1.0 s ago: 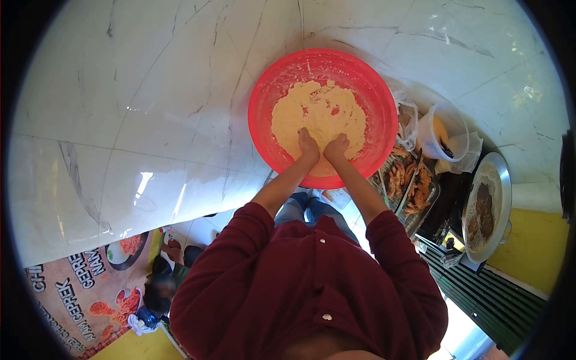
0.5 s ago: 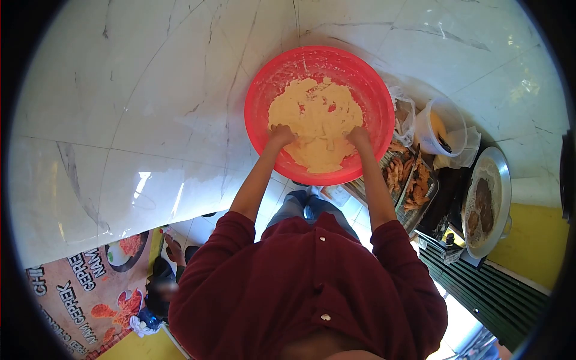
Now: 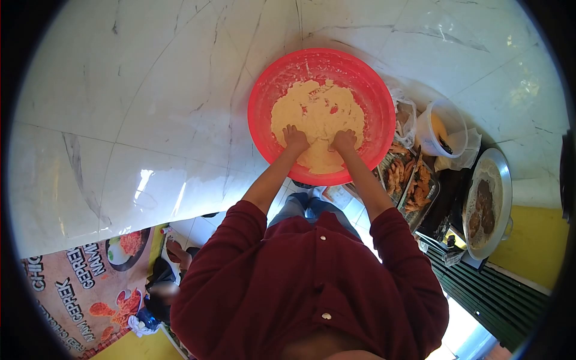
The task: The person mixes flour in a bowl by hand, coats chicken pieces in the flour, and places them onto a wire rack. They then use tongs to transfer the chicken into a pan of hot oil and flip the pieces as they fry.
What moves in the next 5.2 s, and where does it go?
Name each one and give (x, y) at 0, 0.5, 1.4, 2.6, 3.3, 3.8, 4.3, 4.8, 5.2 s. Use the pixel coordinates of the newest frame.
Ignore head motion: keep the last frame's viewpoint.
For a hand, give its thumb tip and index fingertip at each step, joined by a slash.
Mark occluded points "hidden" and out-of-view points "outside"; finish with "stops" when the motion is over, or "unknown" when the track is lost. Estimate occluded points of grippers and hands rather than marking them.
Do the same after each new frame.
small flour-coated chicken piece: hidden (310, 108) (311, 127) hidden (296, 116) (313, 128) (317, 132) stops
long flour-coated chicken piece: hidden (331, 107) (335, 129) (337, 124) (344, 113) (336, 119) (329, 130) (335, 134) (336, 127)
left hand: (306, 145)/(299, 137) (308, 117)/(297, 116) (304, 132)/(296, 130) (309, 134)/(302, 131) (307, 121)/(313, 122) (316, 130)/(319, 136) (317, 130)/(319, 136) (314, 140)/(308, 143) (321, 140)/(313, 149)
right hand: (332, 147)/(340, 138) (332, 116)/(342, 114) (343, 132)/(344, 136) (340, 125)/(348, 127) (338, 119)/(343, 124) (333, 122)/(338, 125) (327, 133)/(331, 135) (344, 145)/(350, 146) (354, 143)/(358, 142)

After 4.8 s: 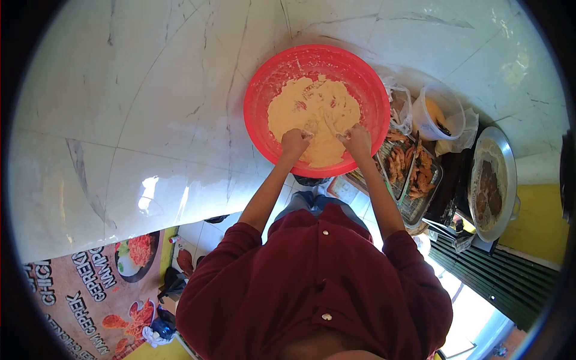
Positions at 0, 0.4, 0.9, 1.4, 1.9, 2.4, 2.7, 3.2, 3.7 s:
small flour-coated chicken piece: (310, 129) (313, 126) (369, 192) (369, 187) (383, 190) (398, 185) (394, 199) (412, 139) (404, 142)
left hand: (311, 134)/(305, 138) (317, 133)/(310, 143) (371, 189)/(369, 190) (374, 191)/(365, 190) (389, 194)/(382, 193) (403, 181)/(398, 187) (404, 192)/(397, 195) (415, 143)/(409, 144) (410, 145)/(407, 142)
right hand: (340, 136)/(347, 136) (350, 133)/(354, 132) (384, 186)/(389, 183) (397, 213)/(395, 216) (396, 202)/(404, 195) (410, 206)/(415, 201) (408, 205)/(413, 200) (456, 146)/(454, 145) (436, 128)/(443, 124)

